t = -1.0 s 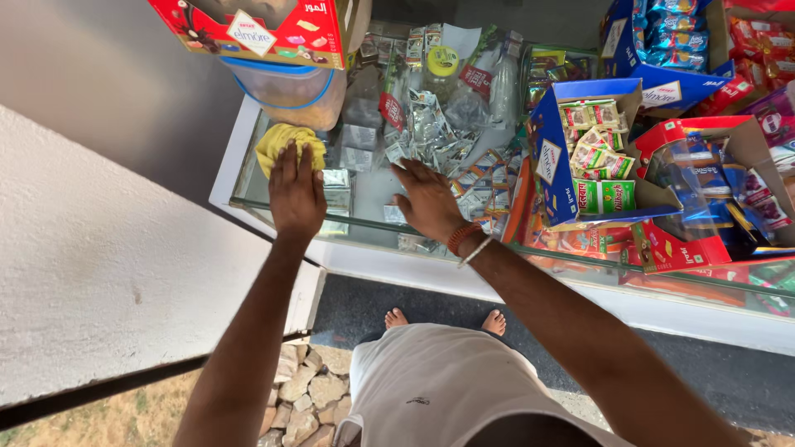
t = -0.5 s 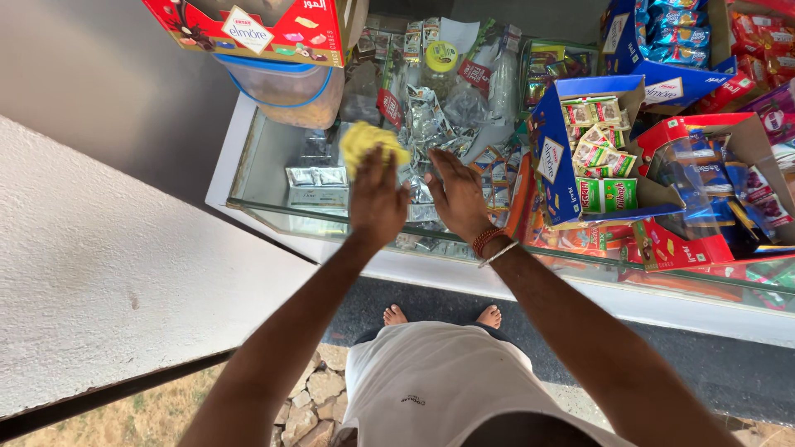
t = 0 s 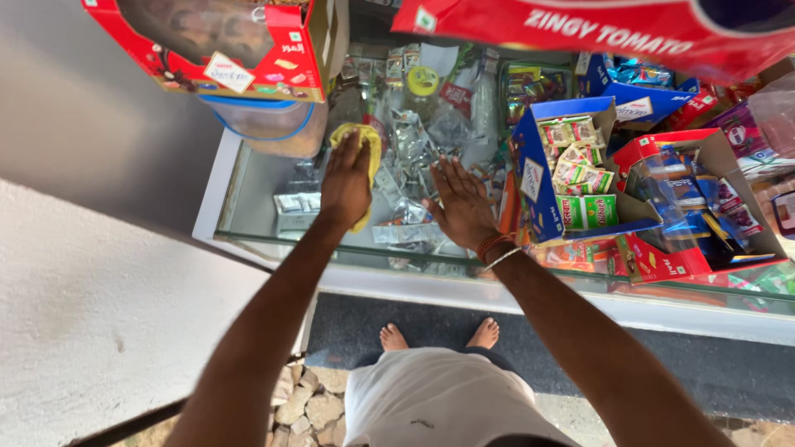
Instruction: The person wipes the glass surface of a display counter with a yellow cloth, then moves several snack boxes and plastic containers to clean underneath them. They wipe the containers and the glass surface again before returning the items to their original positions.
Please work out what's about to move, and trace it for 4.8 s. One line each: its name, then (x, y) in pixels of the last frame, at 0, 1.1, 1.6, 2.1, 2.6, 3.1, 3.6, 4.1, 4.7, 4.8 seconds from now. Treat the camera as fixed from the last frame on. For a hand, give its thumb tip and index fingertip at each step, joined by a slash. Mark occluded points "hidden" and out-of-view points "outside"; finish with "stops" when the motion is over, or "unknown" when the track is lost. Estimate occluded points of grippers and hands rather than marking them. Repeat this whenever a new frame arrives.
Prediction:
yellow cloth: (356, 149) (413, 157) (348, 100) (410, 112) (369, 73) (373, 58) (379, 23) (350, 8) (425, 54) (394, 28)
left hand: (362, 173)/(367, 140) (408, 164)/(411, 141) (358, 123)/(361, 90) (412, 132)/(420, 106) (383, 91)/(382, 64) (386, 77)/(383, 48) (395, 37)/(384, 6) (369, 17)/outside (427, 71)/(425, 39) (403, 43)/(394, 11)
right hand: (427, 201)/(435, 166) (429, 203)/(437, 167) (424, 188)/(443, 156) (430, 155)/(444, 125) (429, 132)/(447, 104) (449, 96)/(457, 44) (470, 107)/(478, 50) stops

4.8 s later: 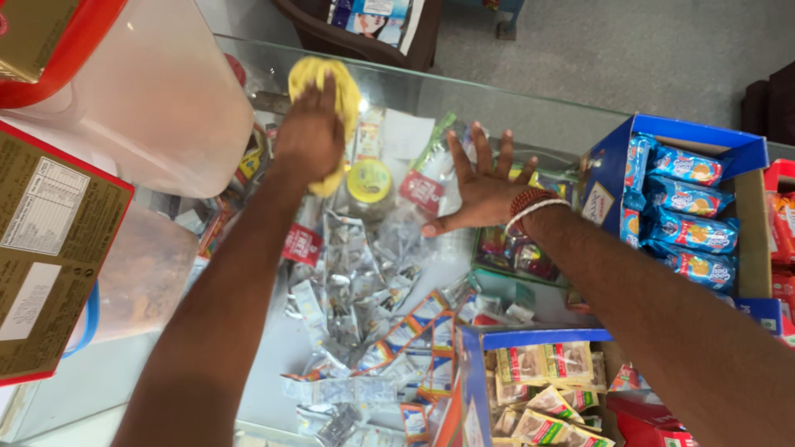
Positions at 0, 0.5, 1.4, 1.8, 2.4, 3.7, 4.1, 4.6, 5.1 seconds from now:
yellow cloth: (324, 94) (375, 132) (290, 101) (447, 81) (465, 77) (483, 181) (452, 95) (367, 156) (382, 228)
left hand: (339, 116)/(324, 70) (378, 162)/(381, 120) (317, 117)/(293, 74) (455, 114)/(458, 70) (475, 94)/(480, 56) (469, 216)/(509, 190) (464, 116)/(474, 75) (374, 188)/(378, 144) (385, 254)/(388, 215)
right hand: (427, 239)/(454, 137) (431, 241)/(453, 139) (432, 241)/(463, 135) (430, 232)/(470, 128) (503, 266)/(509, 161) (496, 262)/(539, 130) (492, 265)/(531, 136) (495, 269)/(528, 146) (495, 273)/(519, 150)

